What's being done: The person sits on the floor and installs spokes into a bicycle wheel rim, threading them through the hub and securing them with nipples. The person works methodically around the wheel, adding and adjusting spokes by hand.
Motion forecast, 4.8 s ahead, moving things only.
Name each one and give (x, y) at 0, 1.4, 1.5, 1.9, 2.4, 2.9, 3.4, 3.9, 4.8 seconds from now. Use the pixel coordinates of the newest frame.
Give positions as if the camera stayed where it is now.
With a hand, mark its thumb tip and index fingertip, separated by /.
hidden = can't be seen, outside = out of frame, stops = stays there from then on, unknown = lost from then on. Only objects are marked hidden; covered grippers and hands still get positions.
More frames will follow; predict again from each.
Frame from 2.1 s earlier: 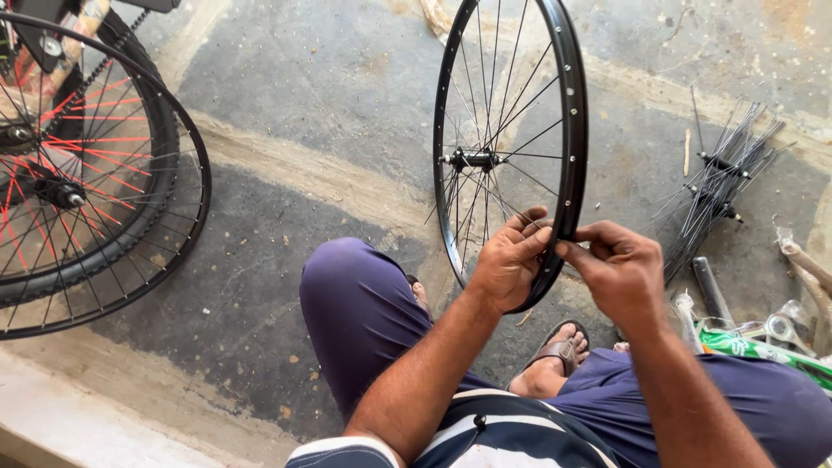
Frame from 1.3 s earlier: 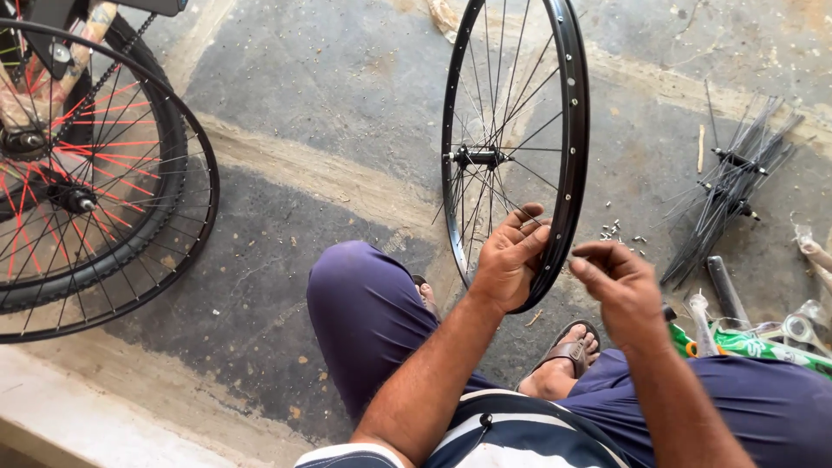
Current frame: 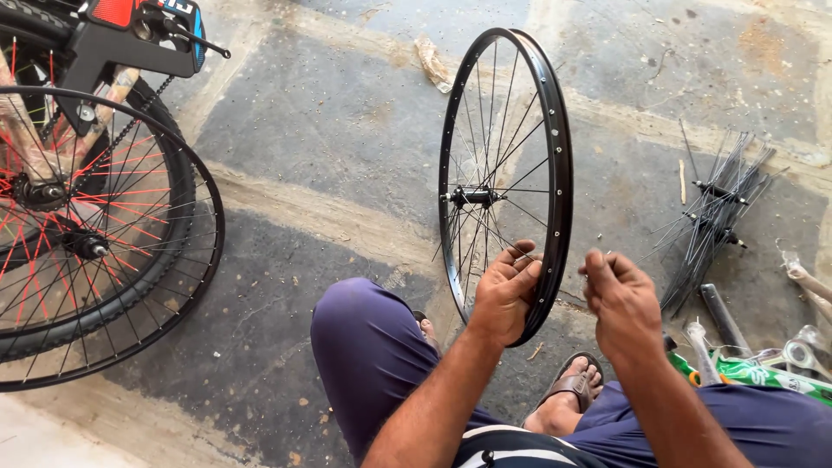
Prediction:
black spoked bicycle wheel: (502, 189) (533, 196) (533, 198) (532, 199) (529, 197) (527, 195) (525, 188) stops
left hand: (531, 263)/(529, 248) (562, 273)/(560, 264) (561, 273)/(559, 264) (561, 274)/(558, 264) (556, 272)/(556, 258) (558, 268)/(559, 255) (566, 266)/(567, 255) (567, 263)/(571, 258) (572, 269)/(575, 260)
right hand: (594, 256)/(586, 272) (619, 296)/(615, 289) (608, 304)/(605, 293) (576, 296)/(582, 286) (575, 276)/(588, 262) (568, 219)/(581, 223) (573, 216)/(582, 220) (575, 216)/(583, 221) (578, 223)/(587, 231)

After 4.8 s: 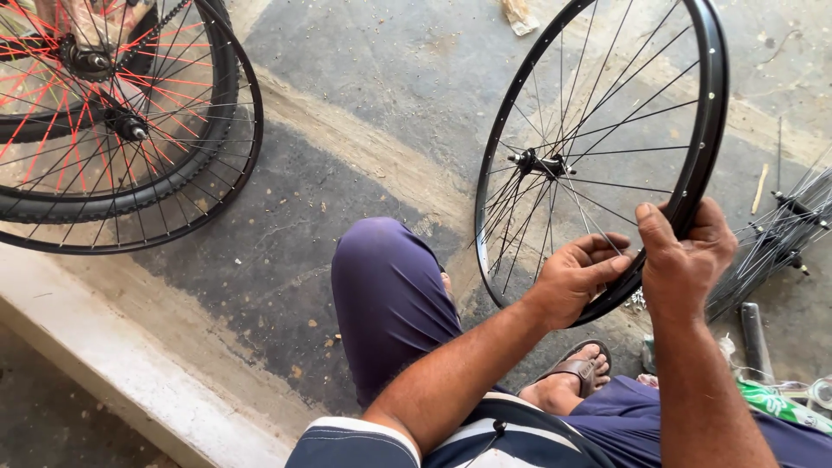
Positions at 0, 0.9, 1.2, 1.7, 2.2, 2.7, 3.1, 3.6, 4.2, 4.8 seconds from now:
black spoked bicycle wheel: (595, 156) (584, 149) (584, 151) (589, 153) (594, 153) (587, 151) (581, 149) (591, 141) (585, 144) (579, 145)
left hand: (622, 256)/(626, 246) (508, 180)/(502, 178) (508, 179)/(499, 173) (505, 178)/(501, 169) (512, 179)/(499, 178) (513, 173)/(505, 173) (498, 172)/(494, 174) (534, 231)/(515, 244) (583, 264)/(587, 260) (604, 220)/(602, 208)
right hand: (646, 207)/(654, 218) (633, 184)/(642, 193) (629, 180)/(638, 193) (634, 188)/(642, 198) (637, 188)/(645, 197) (626, 185)/(636, 195) (628, 182)/(637, 190) (646, 166)/(655, 172) (669, 147)/(658, 162) (654, 300)/(649, 293)

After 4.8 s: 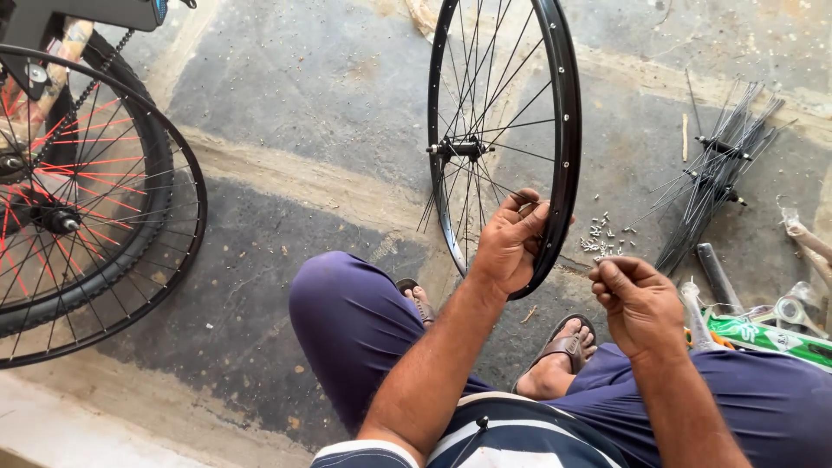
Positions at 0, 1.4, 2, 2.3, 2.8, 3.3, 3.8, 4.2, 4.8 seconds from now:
left hand: (541, 205)/(538, 193) (546, 203)/(545, 191) (535, 201)/(532, 185) (533, 204)/(530, 189) (541, 205)/(537, 191) (554, 204)/(540, 206) (558, 217)/(564, 213) (562, 214)/(569, 211) (562, 216)/(569, 217)
right hand: (609, 266)/(604, 260) (573, 218)/(590, 208) (577, 281)/(570, 281) (586, 268)/(582, 276) (585, 105)/(607, 135) (582, 109)/(604, 135) (580, 114)/(602, 136) (586, 117)/(610, 138) (582, 119)/(608, 139)

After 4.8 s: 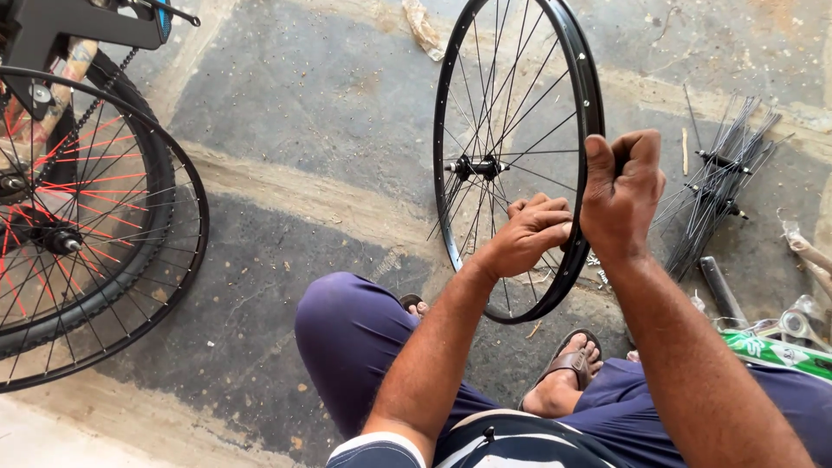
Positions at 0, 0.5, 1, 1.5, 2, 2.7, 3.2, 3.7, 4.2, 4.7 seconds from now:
black spoked bicycle wheel: (515, 159) (515, 156) (515, 156) (515, 157) (516, 154) (527, 158) stops
left hand: (570, 236)/(577, 236) (575, 233)/(583, 231) (576, 231)/(583, 232) (573, 230)/(582, 230) (523, 223)/(511, 220) (550, 257)/(551, 252) (557, 245)/(560, 235) stops
right hand: (591, 142)/(616, 161) (595, 136)/(620, 162) (595, 134)/(620, 158) (593, 131)/(617, 153) (590, 121)/(615, 147) (616, 116)/(631, 141) (604, 290)/(602, 276) (574, 266)/(578, 257) (576, 266)/(580, 257) (575, 269)/(585, 260)

